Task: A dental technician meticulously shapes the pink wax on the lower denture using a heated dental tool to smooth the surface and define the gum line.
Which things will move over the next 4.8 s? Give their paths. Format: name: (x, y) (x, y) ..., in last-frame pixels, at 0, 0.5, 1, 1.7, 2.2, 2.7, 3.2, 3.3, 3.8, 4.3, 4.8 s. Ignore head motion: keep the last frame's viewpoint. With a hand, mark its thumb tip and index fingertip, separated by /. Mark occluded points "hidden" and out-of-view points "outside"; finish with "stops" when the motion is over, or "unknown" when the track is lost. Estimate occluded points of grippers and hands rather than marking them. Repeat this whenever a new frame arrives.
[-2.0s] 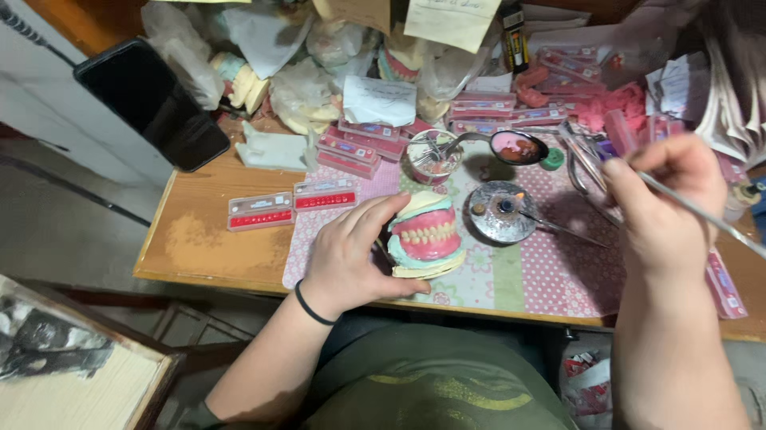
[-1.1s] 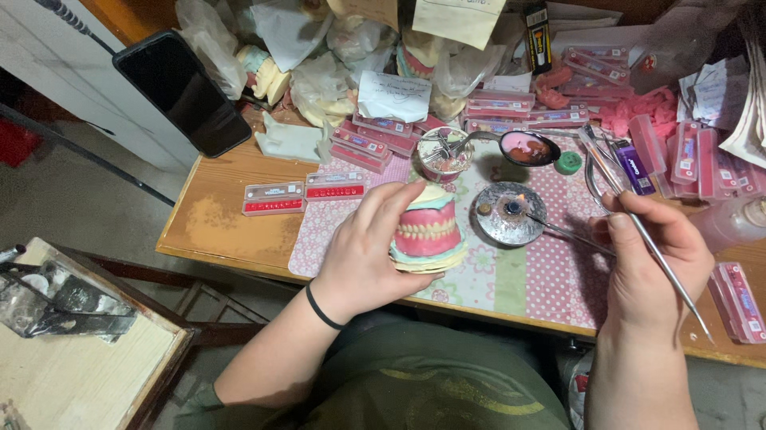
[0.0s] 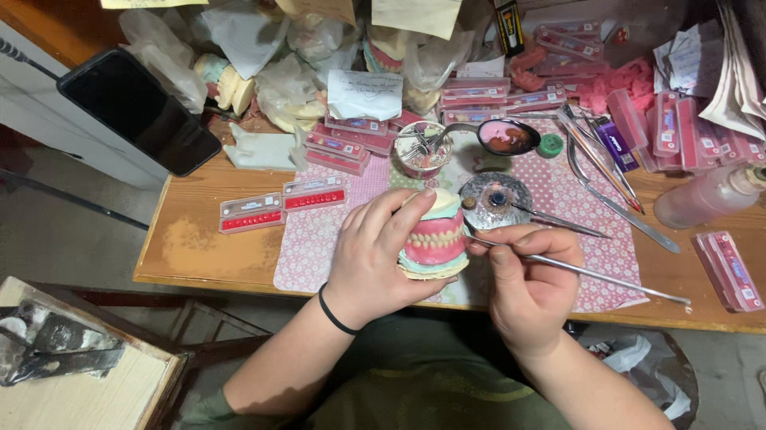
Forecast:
long metal wax carving tool: (577, 270) (576, 267) (570, 265) (575, 261) (571, 269) (573, 249) (569, 253) (570, 249) (571, 245) (575, 252) (574, 258)
right hand: (500, 250)/(524, 250) (494, 243)/(516, 246) (490, 245)/(512, 247) (494, 249)/(515, 249) (487, 248)/(505, 251) (494, 242)/(519, 242) (487, 243)/(509, 245) (490, 244)/(511, 244) (496, 239)/(519, 238) (497, 243)/(518, 241) (493, 243)/(514, 246)

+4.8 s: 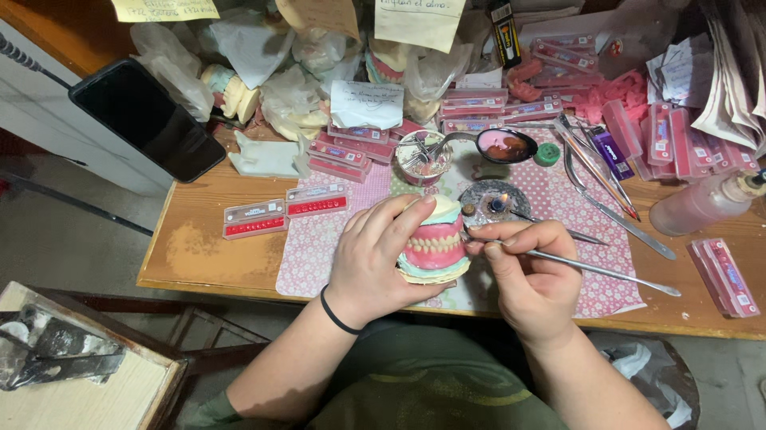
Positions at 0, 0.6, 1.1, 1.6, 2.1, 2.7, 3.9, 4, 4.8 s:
long metal wax carving tool: (572, 263) (568, 247) (569, 249) (570, 254) (570, 249) (565, 237) (563, 231) (587, 226) (609, 103)
right hand: (493, 248)/(513, 251) (500, 239)/(520, 238) (496, 244)/(519, 243) (492, 242)/(517, 245) (493, 239)/(516, 242) (499, 235)/(521, 233) (500, 237)/(521, 233) (526, 227)/(548, 226) (564, 139)/(562, 135)

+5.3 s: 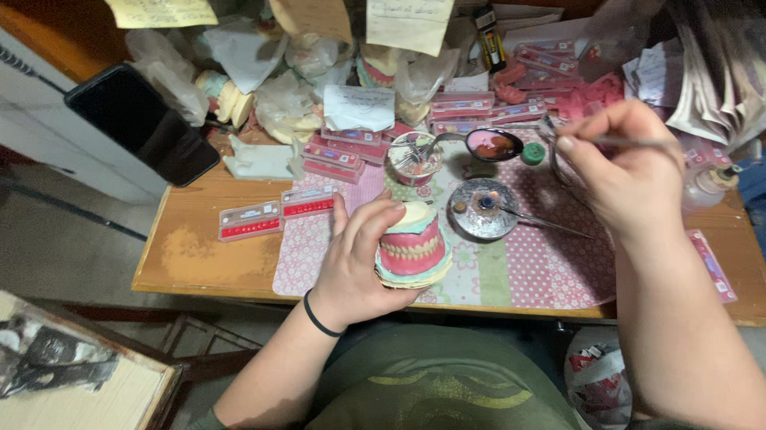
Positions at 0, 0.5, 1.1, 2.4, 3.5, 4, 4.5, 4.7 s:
denture model with pink wax gums: (412, 245) (378, 241) (369, 240) (360, 244) stops
long metal wax carving tool: (616, 142) (623, 217) (624, 223) (451, 260) (452, 264) (445, 273) (448, 266) (452, 257)
left hand: (421, 288)/(399, 213) (391, 282)/(360, 205) (375, 284)/(350, 203) (375, 287)/(342, 204) stops
right hand: (563, 136)/(586, 136) (565, 192)/(587, 190) (566, 197)/(579, 193) (386, 252)/(407, 246) (389, 256)/(409, 251) (386, 258)/(401, 255) (386, 255)/(402, 251) (388, 252)/(406, 251)

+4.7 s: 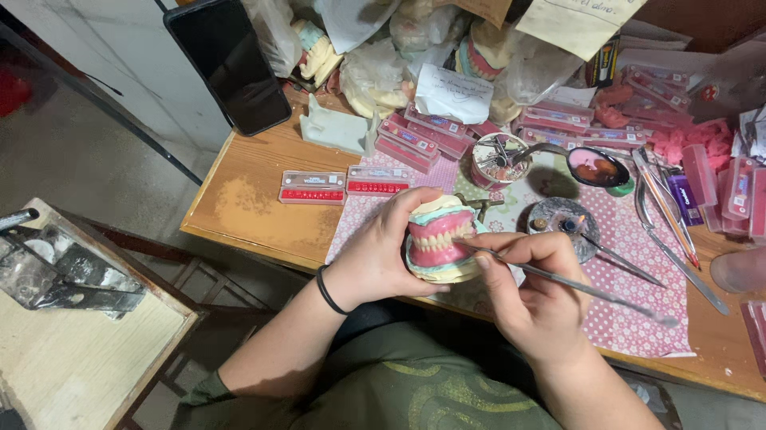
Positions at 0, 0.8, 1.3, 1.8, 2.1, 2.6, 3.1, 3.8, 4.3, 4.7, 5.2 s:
long metal wax carving tool: (565, 282) (569, 274) (570, 278) (560, 289) (564, 287) (577, 274) (574, 272) (568, 281) (570, 280) (582, 270) (582, 262)
right hand: (486, 258)/(509, 262) (488, 256)/(513, 259) (492, 258)/(518, 258) (486, 260)/(508, 260) (488, 258)/(511, 260) (496, 249)/(524, 252) (493, 253)/(520, 256) (492, 255)/(518, 257) (493, 253)/(519, 255) (498, 252)/(527, 254) (498, 251)/(530, 252)

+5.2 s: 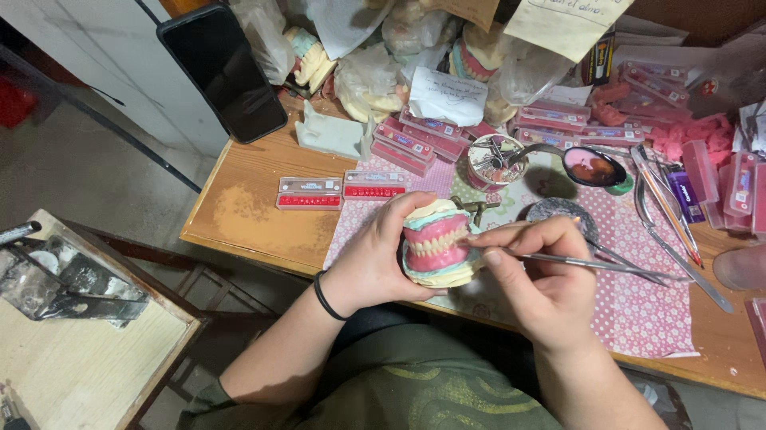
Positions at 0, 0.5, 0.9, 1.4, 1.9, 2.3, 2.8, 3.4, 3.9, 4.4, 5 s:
long metal wax carving tool: (574, 263) (574, 267) (572, 275) (573, 277) (577, 260) (581, 260) (573, 271) (576, 262) (573, 263) (754, 219) (744, 164)
right hand: (491, 253)/(522, 254) (494, 246)/(521, 249) (492, 254)/(518, 255) (494, 251)/(519, 254) (501, 242)/(530, 244) (506, 245)/(535, 245) (494, 248)/(521, 252) (490, 242)/(520, 248) (490, 239)/(517, 245) (684, 194)/(727, 201) (666, 164)/(703, 171)

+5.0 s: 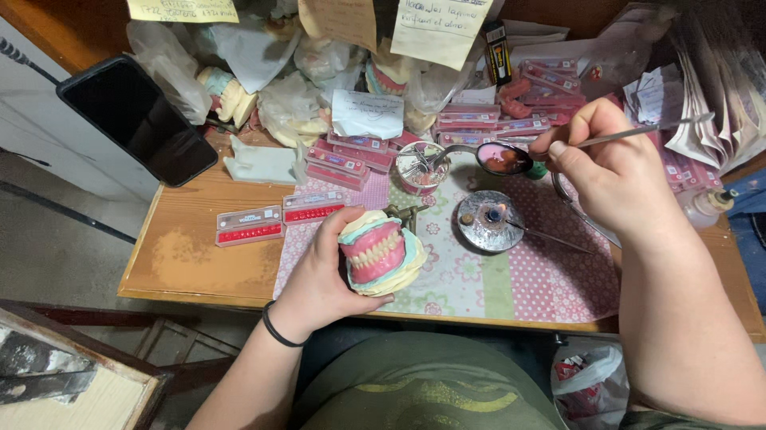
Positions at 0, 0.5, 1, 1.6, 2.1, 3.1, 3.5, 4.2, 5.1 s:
denture model with pink wax gums: (379, 252) (383, 252) (373, 212) (401, 206) (432, 234) (453, 244) stops
long metal wax carving tool: (613, 137) (655, 173) (569, 202) (553, 211) stops
translucent plastic torch bottle with nozzle: (700, 208) (700, 208) (700, 208) (700, 208) (700, 208) (700, 208) (700, 219) (526, 281) (526, 278)
left hand: (387, 300)/(360, 214) (385, 299)/(357, 210) (394, 267)/(327, 163) (425, 254)/(355, 173) (443, 279)/(407, 195) (459, 292)/(437, 207) (464, 293)/(438, 208) (459, 295)/(428, 201) (458, 302)/(433, 208)
right hand: (555, 146)/(583, 148) (619, 161)/(634, 157) (580, 216)/(577, 206) (375, 343)/(379, 276) (522, 331)/(555, 273) (687, 272)/(746, 256) (656, 221)/(722, 207) (488, 308)/(534, 255) (490, 300)/(533, 256)

